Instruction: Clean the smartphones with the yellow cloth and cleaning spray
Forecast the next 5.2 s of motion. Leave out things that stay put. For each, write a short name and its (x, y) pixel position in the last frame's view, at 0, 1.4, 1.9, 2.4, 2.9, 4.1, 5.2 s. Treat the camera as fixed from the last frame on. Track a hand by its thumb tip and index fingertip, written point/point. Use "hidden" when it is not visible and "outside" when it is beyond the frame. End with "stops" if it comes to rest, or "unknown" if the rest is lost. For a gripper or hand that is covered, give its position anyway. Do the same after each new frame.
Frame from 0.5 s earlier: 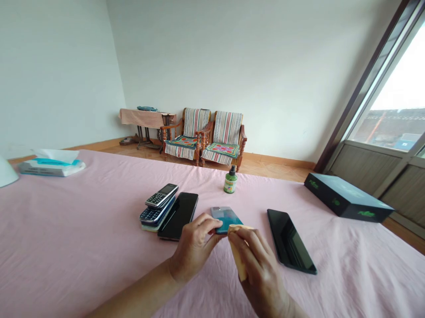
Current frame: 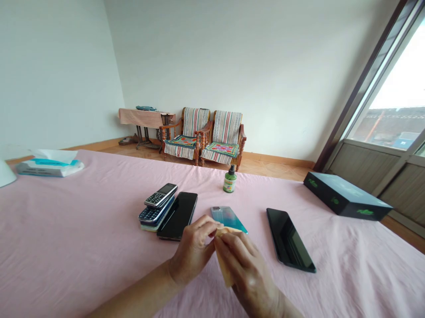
iridescent blue smartphone: (229, 221) (227, 237) (227, 240) stops
yellow cloth: (224, 254) (242, 255) (229, 223) (230, 234) (228, 222) (219, 211) (221, 213)
left hand: (226, 235)/(226, 235) (222, 275)/(225, 259) (225, 280)/(223, 261) (225, 283)/(221, 263) stops
right hand: (228, 258)/(215, 240) (233, 251)/(228, 257) (232, 220)/(221, 221) (232, 231)/(220, 230) (231, 222)/(222, 223) (224, 212)/(215, 211) (225, 213)/(216, 216)

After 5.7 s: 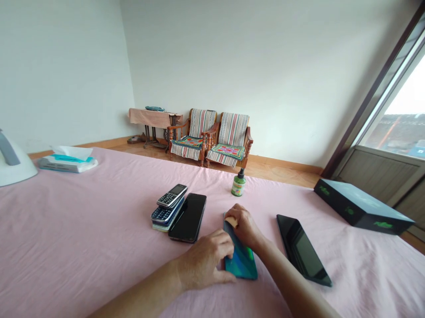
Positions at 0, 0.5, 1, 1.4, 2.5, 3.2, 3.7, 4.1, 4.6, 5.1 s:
yellow cloth: (231, 221) (234, 225) (237, 229) (231, 221) (234, 244) (232, 234) (248, 287) (240, 224) (247, 260) (248, 251)
left hand: (236, 289)/(232, 266) (236, 289)/(232, 266) (235, 289)/(232, 263) (235, 281)/(227, 241) (236, 284)/(232, 240) (236, 282)/(231, 240) (233, 282)/(231, 234) stops
right hand: (233, 219)/(224, 221) (236, 224)/(228, 226) (237, 228)/(230, 231) (231, 221)/(222, 219) (236, 242)/(222, 238) (236, 236)/(220, 229) (240, 282)/(227, 277) (241, 224)/(230, 219) (244, 253)/(231, 247) (247, 246)/(236, 245)

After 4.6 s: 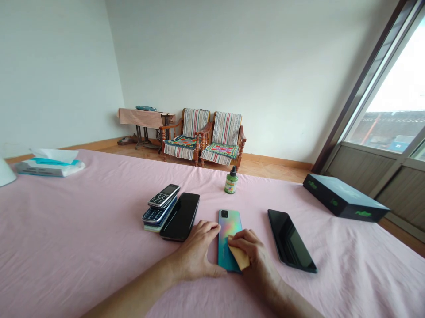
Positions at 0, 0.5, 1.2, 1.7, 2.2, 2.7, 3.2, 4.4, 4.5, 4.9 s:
iridescent blue smartphone: (230, 238) (230, 239) (232, 241) (231, 240) (234, 242) (234, 242) (233, 244) (233, 241) (232, 241) (222, 222)
yellow cloth: (238, 255) (239, 246) (237, 234) (241, 255) (233, 219) (233, 222) (224, 220) (257, 240) (261, 249) (263, 244)
left hand: (225, 281)/(226, 232) (225, 281)/(226, 232) (227, 282)/(227, 233) (227, 280)/(228, 234) (228, 281)/(227, 234) (229, 283)/(228, 233) (230, 284)/(227, 233) (234, 279)/(237, 241) (234, 280)/(237, 239) (222, 237)/(225, 234)
right hand: (236, 249)/(223, 244) (239, 242)/(228, 241) (239, 231)/(227, 229) (239, 250)/(230, 252) (237, 220)/(227, 221) (237, 224)/(227, 221) (225, 219)/(217, 217) (244, 240)/(241, 245) (248, 237)/(245, 242) (255, 228)/(250, 230)

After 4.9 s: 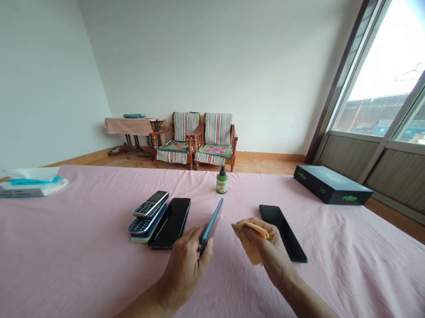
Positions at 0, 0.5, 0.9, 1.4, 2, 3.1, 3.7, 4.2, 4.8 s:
iridescent blue smartphone: (212, 224) (217, 233) (217, 233) (272, 225) (283, 228) (284, 232) stops
yellow cloth: (250, 242) (248, 241) (277, 224) (311, 226) (306, 228) stops
black smartphone: (171, 222) (171, 222) (171, 222) (171, 222) (171, 222) (174, 220) (175, 220) (198, 231) (237, 247)
left hand: (211, 240)/(214, 236) (215, 234)/(207, 247) (216, 234)/(207, 246) (268, 224)/(269, 238) (298, 257)/(284, 234) (182, 251)/(184, 224) (176, 238)/(174, 217) (197, 253)/(197, 250) (239, 297)/(238, 267)
right hand: (241, 227)/(238, 230) (237, 231)/(235, 237) (272, 211)/(267, 210) (311, 217)/(305, 216) (304, 219)/(297, 216) (304, 218)/(299, 214) (302, 220)/(296, 216) (302, 219)/(296, 215) (300, 216)/(296, 215)

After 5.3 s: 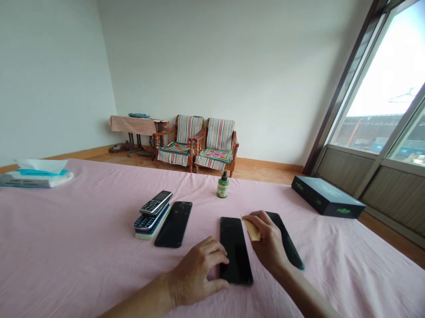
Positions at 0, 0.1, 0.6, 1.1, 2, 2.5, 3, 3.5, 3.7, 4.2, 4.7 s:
yellow cloth: (252, 230) (241, 225) (237, 235) (240, 233) (232, 226) (226, 226) (226, 231) (226, 232) (224, 229) (226, 233) (226, 234)
left hand: (229, 292)/(232, 268) (229, 292)/(232, 268) (225, 292)/(231, 267) (226, 292)/(231, 268) (225, 290)/(229, 268) (226, 290)/(230, 269) (226, 291)/(231, 268) (226, 292)/(231, 269) (226, 290)/(231, 269) (225, 292)/(231, 269) (224, 292)/(222, 262)
right hand: (253, 229)/(242, 221) (245, 226)/(233, 218) (244, 235)/(231, 235) (246, 235)/(235, 237) (235, 227)/(224, 227) (232, 227)/(220, 224) (232, 233)/(218, 229) (231, 234)/(218, 232) (231, 232)/(218, 230) (232, 237)/(219, 233) (231, 237)/(217, 232)

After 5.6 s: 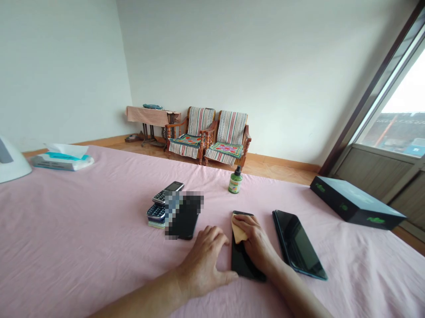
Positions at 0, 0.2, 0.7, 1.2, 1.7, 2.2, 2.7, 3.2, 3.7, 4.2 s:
yellow cloth: (239, 231) (240, 241) (244, 268) (249, 273) (250, 249) (243, 214) (243, 232) (246, 264) (250, 244) (251, 232)
left hand: (235, 282)/(232, 250) (235, 283)/(232, 249) (237, 285)/(231, 249) (236, 284)/(236, 243) (237, 283)/(241, 242) stops
right hand: (247, 236)/(229, 221) (250, 248)/(229, 231) (247, 271)/(228, 256) (241, 277)/(240, 280) (258, 257)/(242, 246) (249, 217)/(237, 211) (254, 243)/(234, 224) (252, 265)/(237, 258) (261, 253)/(246, 245) (259, 233)/(249, 234)

